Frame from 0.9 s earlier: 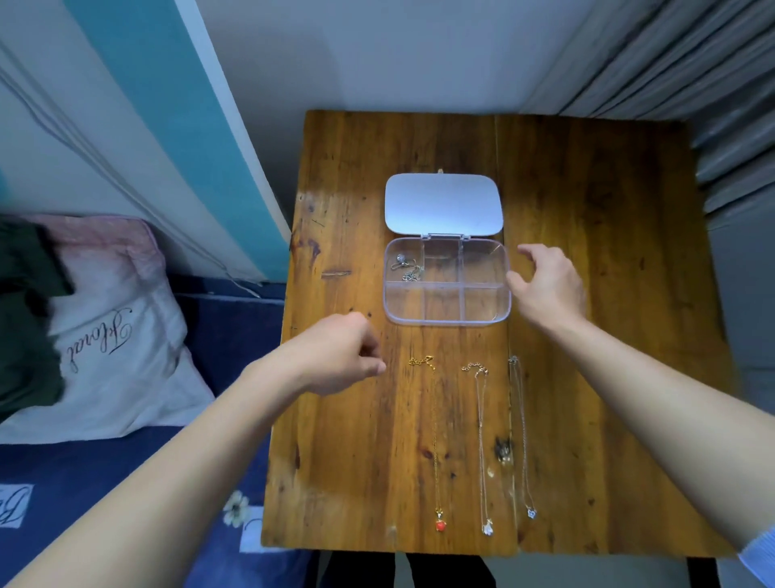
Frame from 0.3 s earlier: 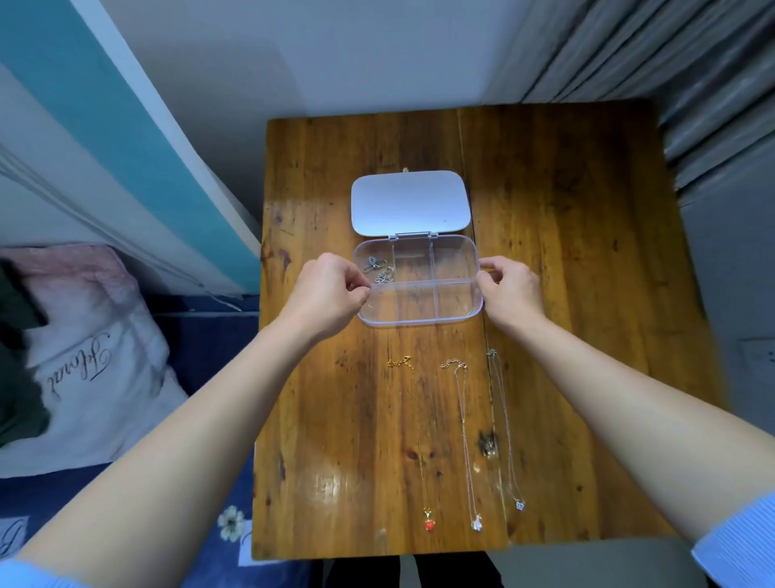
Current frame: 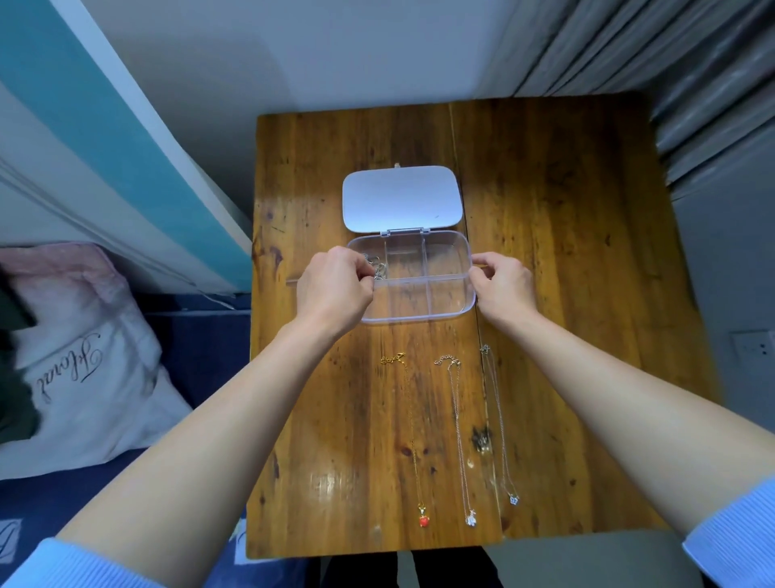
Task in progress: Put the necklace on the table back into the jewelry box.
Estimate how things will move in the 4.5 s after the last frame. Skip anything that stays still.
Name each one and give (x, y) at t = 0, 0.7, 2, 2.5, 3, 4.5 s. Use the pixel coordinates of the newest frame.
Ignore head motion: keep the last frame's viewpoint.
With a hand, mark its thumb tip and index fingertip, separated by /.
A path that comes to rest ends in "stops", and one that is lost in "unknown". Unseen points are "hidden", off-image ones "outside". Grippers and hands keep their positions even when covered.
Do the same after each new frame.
gold necklace with red pendant: (412, 439) (412, 439) (411, 441) (423, 343) (404, 217) (409, 259)
necklace with white flower pendant: (460, 439) (460, 439) (460, 439) (460, 439) (460, 439) (409, 431)
left hand: (366, 271)/(373, 274) (360, 264)/(367, 265) (354, 319)/(350, 315) (354, 326)/(352, 316) (408, 363)/(395, 373) (395, 369)/(381, 363)
right hand: (475, 263)/(472, 256) (477, 263)/(472, 255) (400, 415)/(408, 422) (429, 334)/(426, 327) (418, 201)/(415, 195) (464, 275)/(473, 262)

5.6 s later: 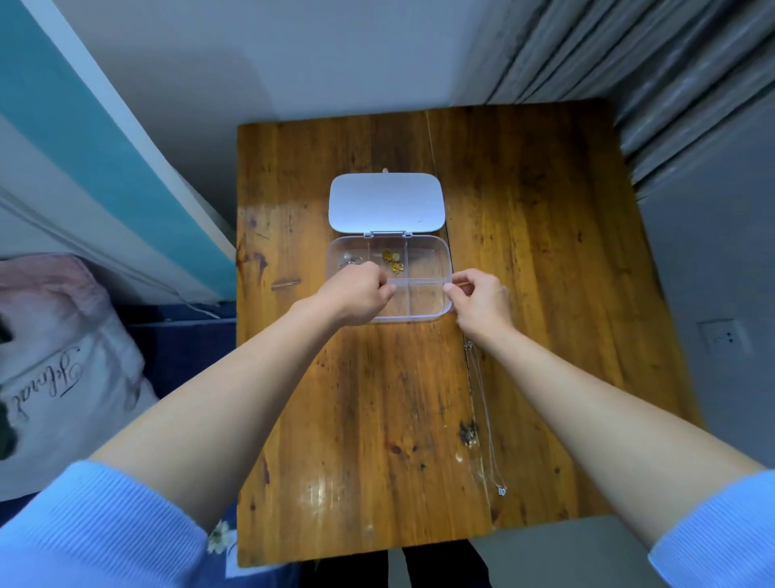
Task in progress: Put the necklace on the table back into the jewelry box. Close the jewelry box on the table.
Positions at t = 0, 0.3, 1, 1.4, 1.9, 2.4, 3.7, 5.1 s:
thin silver necklace with bluish pendant: (483, 418) (483, 418) (483, 418) (490, 422) (488, 425) (522, 401) (647, 278) (591, 232)
left hand: (393, 282)/(376, 307) (392, 298)/(384, 310) (434, 326)/(435, 320) (483, 354)/(471, 339) (472, 347)/(462, 345) (471, 334)/(471, 331) (587, 226)/(603, 217) (329, 284)/(334, 287)
right hand: (450, 280)/(451, 277) (450, 281)/(450, 279) (487, 334)/(489, 338) (492, 454)/(510, 456) (500, 472)/(504, 482) (562, 450)/(559, 446) (618, 345)/(627, 347) (443, 218)/(446, 215)

